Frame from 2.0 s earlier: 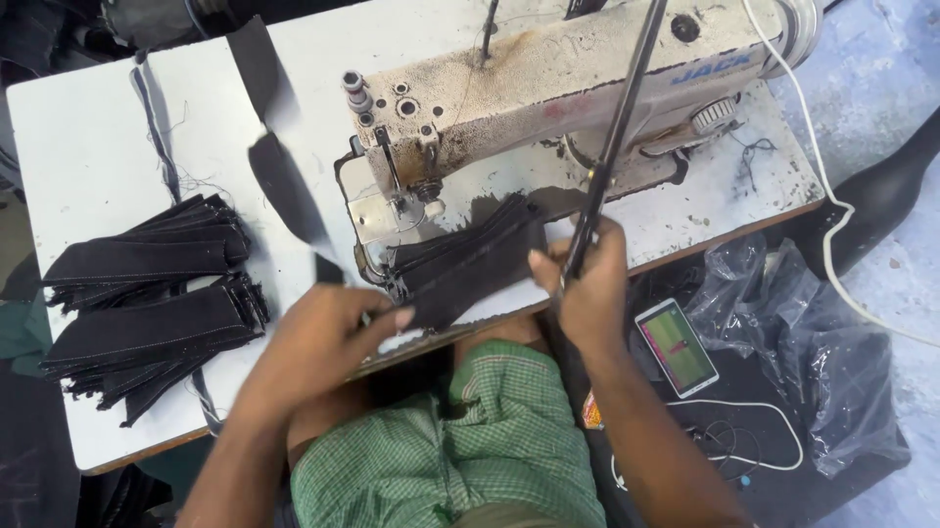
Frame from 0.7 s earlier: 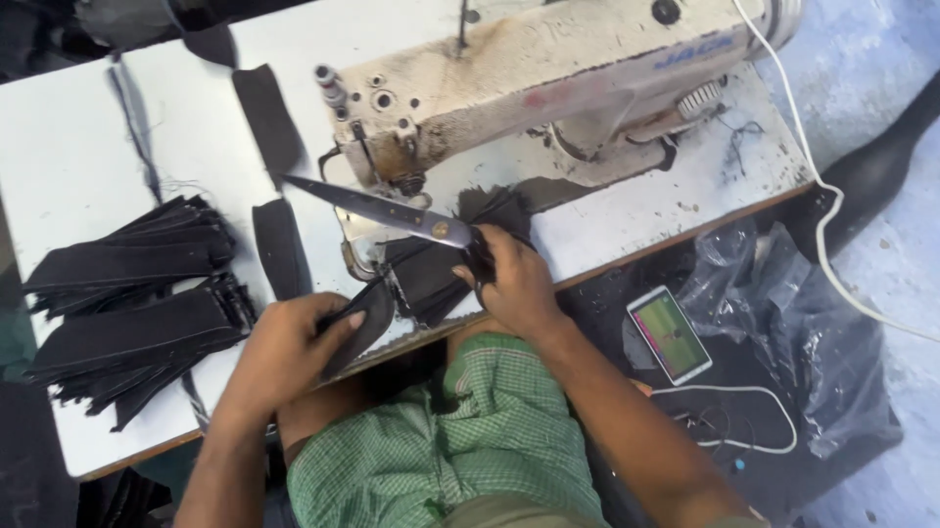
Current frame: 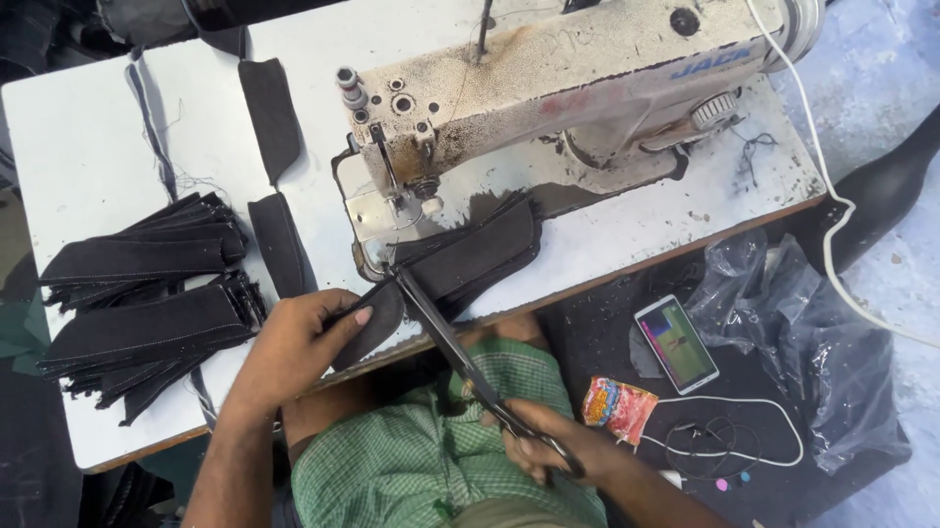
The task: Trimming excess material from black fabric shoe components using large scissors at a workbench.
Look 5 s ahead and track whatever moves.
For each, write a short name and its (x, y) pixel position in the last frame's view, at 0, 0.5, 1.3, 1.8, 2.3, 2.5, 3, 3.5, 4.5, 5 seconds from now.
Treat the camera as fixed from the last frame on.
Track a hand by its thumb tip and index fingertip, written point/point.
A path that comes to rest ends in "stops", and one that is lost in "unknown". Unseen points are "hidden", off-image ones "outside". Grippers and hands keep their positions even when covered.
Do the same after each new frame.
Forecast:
large tailor scissors: (470, 374) (463, 294) (513, 175) (420, 226) (425, 221) (450, 292) (473, 380) (458, 368) (535, 173) (393, 235)
black fabric shoe piece: (367, 320) (436, 386) (467, 255) (447, 271) (449, 274) (473, 262) (473, 262) (473, 262) hidden hidden
black fabric shoe piece: (280, 245) (339, 262) (306, 267) (346, 288) (366, 311) (370, 309) (372, 312) (357, 356) (474, 261) (439, 282)
black fabric shoe piece: (272, 117) (306, 135) (289, 170) (290, 164) (305, 220) (310, 219) (310, 219) (289, 233) (327, 256) (304, 261)
black fabric shoe piece: (223, 37) (244, 50) (232, 66) (247, 66) (247, 105) (252, 107) (252, 107) (236, 109) (282, 169) (268, 167)
left hand: (366, 316)/(364, 313) (421, 413)/(407, 405) (422, 271)/(399, 277) (384, 302)/(358, 294) (375, 306)/(366, 302) (375, 303)/(369, 297) (374, 304)/(370, 300) (365, 354)/(358, 351) (416, 276)/(400, 281) (403, 294)/(371, 293)
right hand: (515, 443)/(485, 420) (462, 399)/(472, 344) (511, 246)/(556, 215) (464, 271)/(486, 236) (468, 280)/(493, 232) (472, 369)/(480, 318) (530, 480)/(499, 436) (487, 456)/(479, 417) (525, 248)/(574, 218) (460, 274)/(477, 242)

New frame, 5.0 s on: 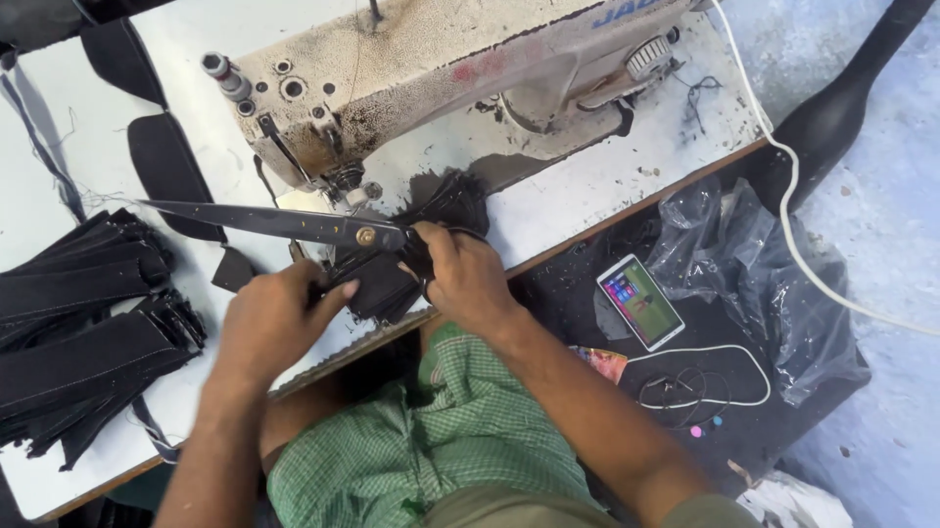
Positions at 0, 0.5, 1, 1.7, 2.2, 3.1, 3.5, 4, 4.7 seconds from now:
large tailor scissors: (331, 230) (335, 223) (322, 256) (428, 366) (380, 308) (399, 193) (353, 233) (358, 220) (442, 383)
black fabric shoe piece: (385, 276) (384, 278) (415, 246) (415, 246) (415, 246) hidden hidden hidden hidden
black fabric shoe piece: (235, 271) (301, 343) (307, 339) (315, 336) (398, 397) (409, 264) (407, 274) (396, 274) (409, 253)
black fabric shoe piece: (173, 173) (197, 257) (197, 255) (197, 255) (269, 286) (300, 247) (295, 256) (290, 331) (296, 325)
black fabric shoe piece: (122, 59) (163, 112) (156, 109) (156, 109) (192, 155) (242, 162) (238, 152) (220, 217) (231, 238)
black fabric shoe piece: hidden hidden hidden hidden (151, 50) (191, 43) (195, 38) (177, 59) (196, 91)
left hand: (352, 292)/(319, 295) (307, 337)/(298, 327) (303, 332)/(297, 323) (310, 329)/(306, 323) (392, 408)/(381, 399) (370, 285)/(357, 293) (374, 290)/(355, 287) (301, 338)/(282, 346) (301, 321)/(295, 323)
right hand: (411, 262)/(423, 227) (405, 267)/(422, 223) (402, 301)/(417, 246) (472, 438)/(452, 412) (412, 412)/(416, 356) (445, 237)/(479, 198) (455, 256)/(450, 228) (431, 257)/(448, 226) (508, 467)/(470, 425)

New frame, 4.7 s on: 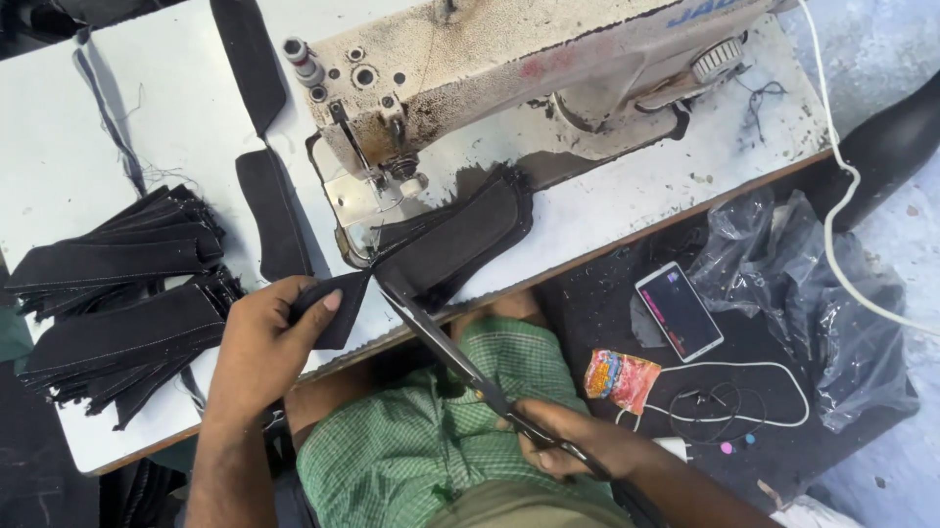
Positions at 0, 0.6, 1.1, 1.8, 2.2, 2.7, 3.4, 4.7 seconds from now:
large tailor scissors: (470, 374) (439, 344) (365, 313) (571, 126) (422, 208) (398, 214) (462, 318) (503, 226)
black fabric shoe piece: (332, 305) (315, 345) (388, 376) (460, 253) (435, 264) (441, 261) (444, 243) (444, 243)
black fabric shoe piece: (273, 213) (254, 217) (299, 223) (326, 262) (315, 254) (348, 296) (348, 313) (429, 379)
black fabric shoe piece: (250, 62) (244, 54) (260, 75) (326, 168) (307, 182) (309, 164) (256, 207) (298, 353)
black fabric shoe piece: hidden hidden hidden (265, 21) (258, 26) (277, 13) (259, 59) (303, 199)
left hand: (337, 301)/(329, 302) (318, 369)/(321, 349) (390, 428)/(390, 360) (394, 286)/(386, 289) (391, 262)/(381, 270) (367, 311)/(344, 306) (340, 300)/(332, 294) (349, 447)/(333, 453)
right hand: (534, 464)/(495, 418) (472, 441)/(470, 393) (410, 403)/(421, 348) (522, 218)/(567, 177) (473, 249)/(512, 203) (468, 247)/(491, 206) (494, 410)/(488, 342) (485, 343)/(503, 287)

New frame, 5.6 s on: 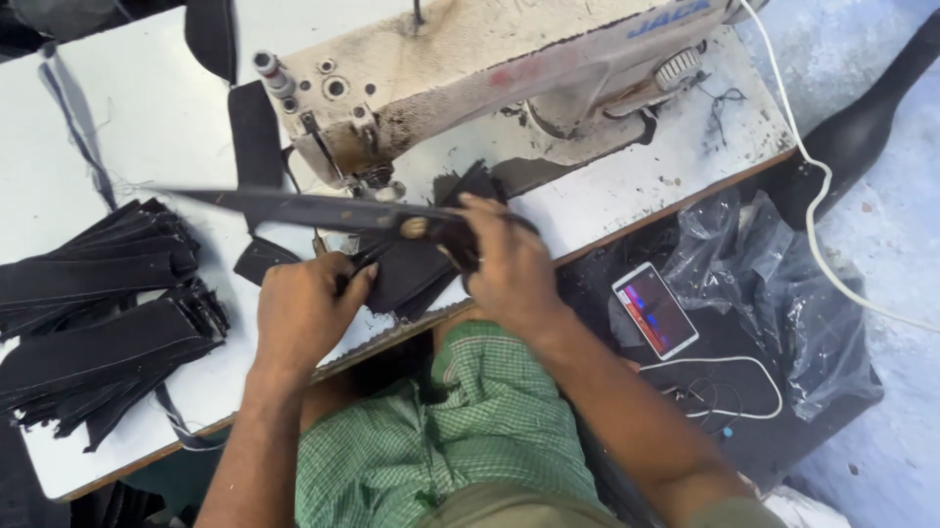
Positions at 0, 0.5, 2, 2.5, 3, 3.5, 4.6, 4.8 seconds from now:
large tailor scissors: (374, 220) (381, 208) (384, 271) (485, 135) (343, 229) (361, 202) (416, 361) (384, 336)
black fabric shoe piece: (414, 264) (412, 265) (427, 241) hidden hidden hidden hidden hidden
black fabric shoe piece: (264, 261) (328, 338) (388, 376) (434, 256) (413, 273) (396, 265) (420, 248) (420, 248)
black fabric shoe piece: (257, 147) (287, 201) (286, 283) (306, 237) (304, 248) (319, 329) (300, 354) (379, 421)
black fabric shoe piece: (210, 32) (230, 55) (225, 138) (253, 140) (240, 129) (237, 208) (217, 219) (264, 303)
black fabric shoe piece: hidden hidden (204, 38) (231, 31) (200, 20) (197, 60) (199, 63) (189, 160)
left hand: (374, 272)/(351, 283) (332, 336)/(308, 331) (347, 415)/(321, 401) (388, 287)/(376, 283) (382, 267)/(364, 261) (324, 325)/(313, 315) (296, 340)/(291, 337) (361, 411)/(364, 391)
right hand: (463, 239)/(477, 201) (464, 246)/(473, 206) (425, 388)/(430, 323) (485, 213)/(523, 180) (464, 258)/(446, 215) (429, 249)/(446, 205) (456, 450)/(448, 405) (414, 447)/(416, 382)

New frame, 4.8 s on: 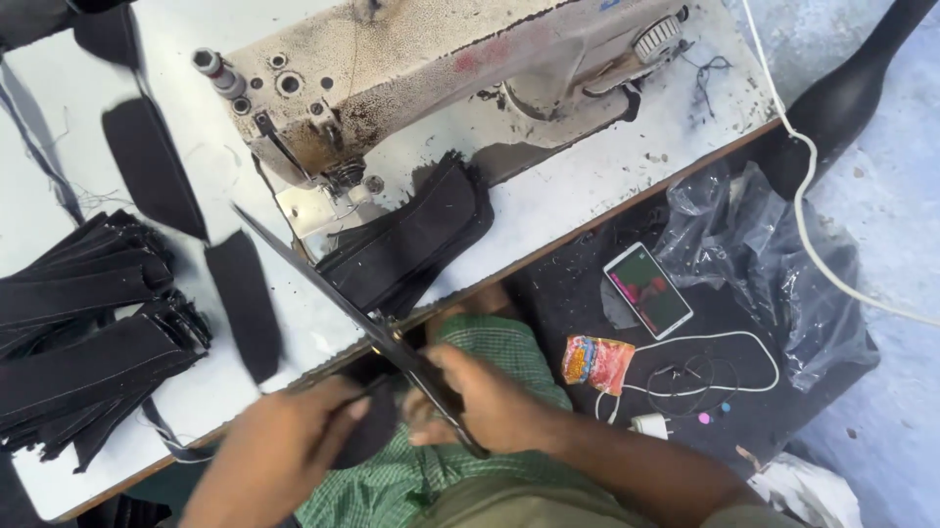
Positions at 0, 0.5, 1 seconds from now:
large tailor scissors: (374, 331) (475, 205) (437, 161)
black fabric shoe piece: (370, 418) (403, 356) (408, 246)
black fabric shoe piece: (245, 305) (266, 334) hidden
black fabric shoe piece: (151, 161) (184, 211) (199, 216)
black fabric shoe piece: (106, 32) (109, 59) (123, 65)
left hand: (354, 409)/(357, 387) (332, 421)/(324, 405) (343, 271)/(329, 280)
right hand: (410, 441)/(410, 375) (466, 311)/(487, 258) (464, 231)/(510, 187)

